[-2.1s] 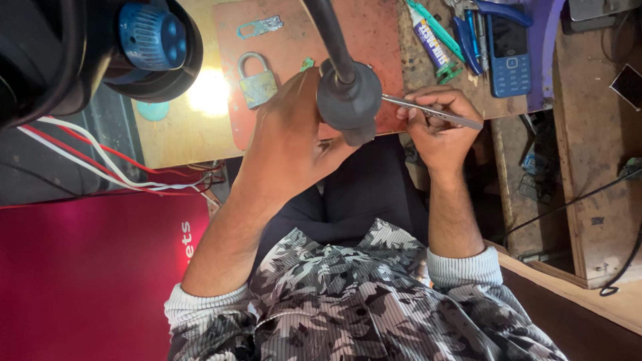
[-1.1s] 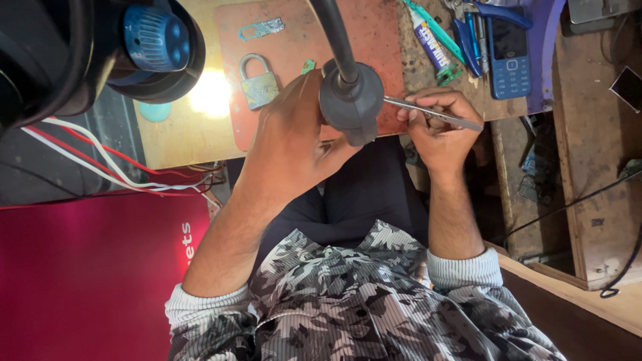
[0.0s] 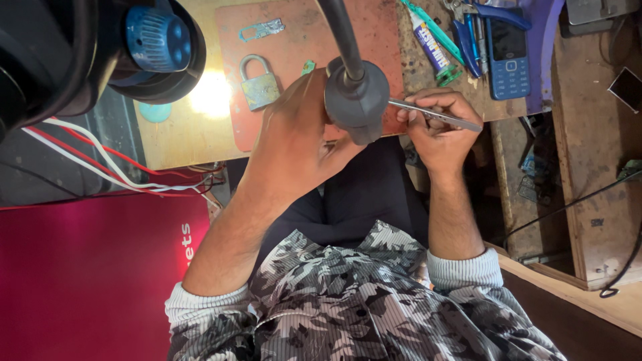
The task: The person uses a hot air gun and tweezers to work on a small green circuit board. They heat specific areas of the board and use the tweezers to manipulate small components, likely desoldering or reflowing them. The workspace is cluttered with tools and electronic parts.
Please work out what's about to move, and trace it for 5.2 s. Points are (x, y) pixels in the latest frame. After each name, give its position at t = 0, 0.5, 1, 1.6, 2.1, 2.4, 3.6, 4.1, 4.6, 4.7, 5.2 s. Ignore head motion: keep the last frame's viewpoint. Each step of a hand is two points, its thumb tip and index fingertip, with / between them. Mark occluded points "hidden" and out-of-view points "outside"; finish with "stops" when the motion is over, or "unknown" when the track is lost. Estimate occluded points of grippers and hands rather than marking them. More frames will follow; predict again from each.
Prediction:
black hot air gun: (356, 99) (357, 100) (357, 99) (356, 98) (355, 98) (357, 97) (357, 97) (361, 97) (359, 95) (362, 97) (328, 135)
metal tweezers: (431, 113) (432, 114) (433, 114) (433, 115) (432, 115) (433, 115) (414, 134) (414, 134) (413, 134) (414, 134) (415, 128)
left hand: (367, 133)/(335, 83) (366, 134)/(334, 84) (365, 131)/(330, 82) (366, 134)/(334, 83) (364, 133)/(331, 75) (366, 132)/(334, 89) (367, 132)/(336, 89) (372, 132)/(338, 91) (370, 129)/(335, 92) (373, 131)/(339, 92) (353, 148)/(331, 99)
right hand: (413, 106)/(421, 101) (413, 108)/(422, 102) (413, 108)/(422, 102) (415, 108)/(422, 102) (414, 108)/(422, 103) (413, 108)/(422, 104) (386, 131)/(391, 122) (388, 130)/(392, 123) (387, 132)/(391, 122) (387, 131)/(392, 123) (394, 124)/(400, 116)

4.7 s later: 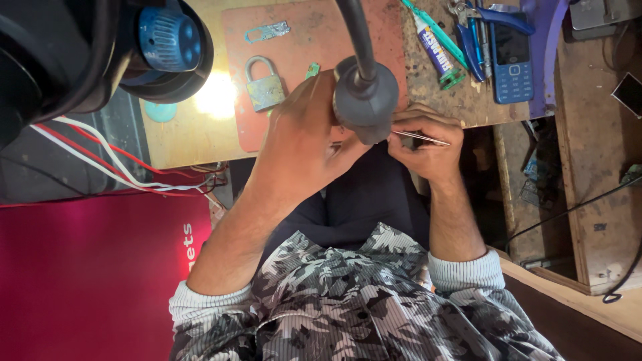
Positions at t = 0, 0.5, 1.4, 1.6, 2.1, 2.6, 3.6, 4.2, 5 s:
black hot air gun: (365, 98) (330, 135) hidden hidden hidden hidden hidden hidden hidden
metal tweezers: (415, 135) (417, 129) (405, 134) (404, 134) (419, 133) (463, 138) (372, 123) (373, 165) (380, 156)
tiny green circuit board: hidden hidden (350, 116) (350, 116) (360, 93) (425, 87) stops
short green circuit board with port: hidden (334, 86) (334, 86) (334, 86) (334, 86) (334, 86) (338, 88) (350, 113) (347, 114)
left hand: (375, 132)/(342, 93) (356, 148)/(334, 99) unknown
right hand: (389, 133)/(394, 125) (396, 125)/(402, 118) (391, 132)/(396, 126) (392, 132)/(396, 126) (407, 124)/(417, 127) (449, 127)/(460, 124) (365, 121)/(362, 111) (371, 166)/(370, 158) (374, 151)/(379, 147)

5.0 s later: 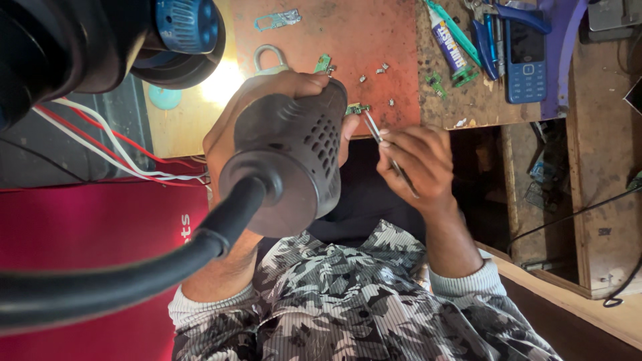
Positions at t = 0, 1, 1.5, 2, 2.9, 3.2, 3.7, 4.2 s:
black hot air gun: hidden hidden hidden hidden (279, 148) (274, 159) (277, 169) (266, 181)
metal tweezers: (388, 153) (369, 130) (353, 153) (356, 165) (346, 168) (353, 173) (370, 174) (362, 173)
short green circuit board with port: (356, 109) (362, 70) stops
long green circuit board: (322, 64) (322, 64) (322, 64) (323, 67) (361, 115) stops
right hand: (382, 148)/(387, 144) (359, 132)/(365, 123) (345, 150)/(350, 138) (345, 144)/(349, 137) (341, 162)/(342, 150) (348, 168)/(350, 163) (366, 164)/(365, 160) (359, 161)/(357, 159)

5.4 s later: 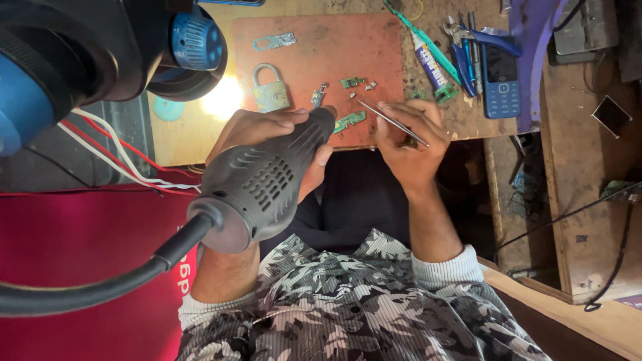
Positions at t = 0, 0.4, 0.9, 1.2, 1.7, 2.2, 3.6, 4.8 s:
metal tweezers: (393, 123) (391, 121) (425, 135) (422, 139) (423, 137) (422, 140) (410, 152) (397, 144)
small silver connector: (380, 112) (380, 112) (380, 112) (381, 114) (380, 113) (381, 113) (376, 117) (353, 123)
right hand: (380, 117)/(385, 105) (377, 117)/(383, 104) (408, 129)/(417, 124) (407, 134)/(416, 129) (407, 132)/(416, 129) (406, 136)/(416, 131) (397, 145)/(407, 140) (381, 140)/(390, 137)

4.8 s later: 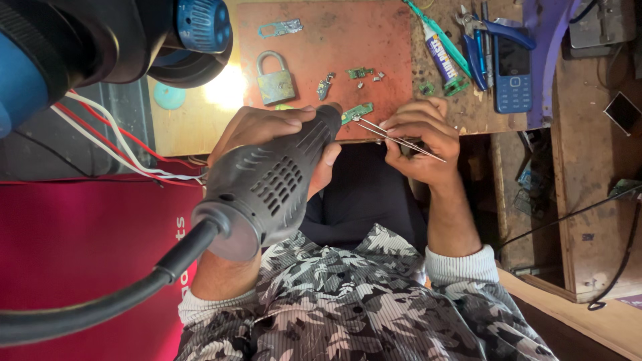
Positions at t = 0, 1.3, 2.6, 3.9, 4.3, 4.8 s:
black hot air gun: (267, 183) (270, 180) (331, 133) (328, 121) (327, 121) (286, 121)
metal tweezers: (401, 140) (405, 138) (410, 138) (417, 135) (419, 138) (417, 126)
left hand: (338, 147)/(294, 123) (340, 146)/(296, 122) (378, 127)/(356, 97) (374, 127)/(352, 100) (371, 127)/(355, 105) (345, 125)/(332, 112)
right hand: (384, 136)/(394, 133) (391, 134)/(398, 129) (392, 132)/(402, 127) (399, 131)/(409, 126) (399, 134)/(410, 130) (393, 133)/(404, 120)

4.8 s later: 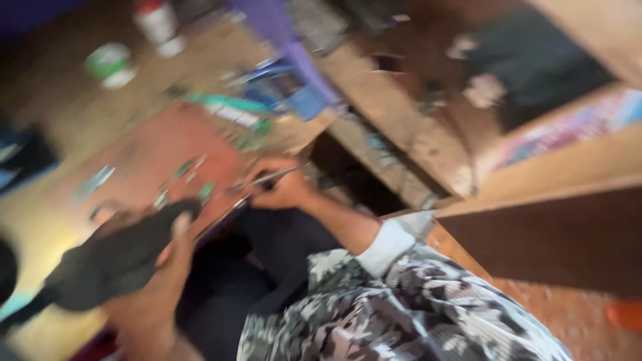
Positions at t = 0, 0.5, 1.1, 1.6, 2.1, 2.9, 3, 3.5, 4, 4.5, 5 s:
black hot air gun: (120, 256) (141, 216) (128, 231) (167, 216) (171, 213) (166, 218) stops
left hand: (184, 224)/(159, 224) (185, 204)/(179, 204) (190, 201)/(149, 193) (201, 200)/(175, 199) (201, 201)/(175, 200) (198, 199)/(169, 199) (198, 202)/(173, 202) (196, 200)/(171, 204) (196, 201)/(169, 205) stops
right hand: (250, 195)/(251, 181) (260, 179)/(262, 171) (246, 178)/(250, 172) (244, 185)/(244, 179) (243, 184)/(244, 179) (238, 190)/(237, 183) (238, 189)/(237, 184) (244, 189)/(244, 182) (241, 190)/(241, 183) stops

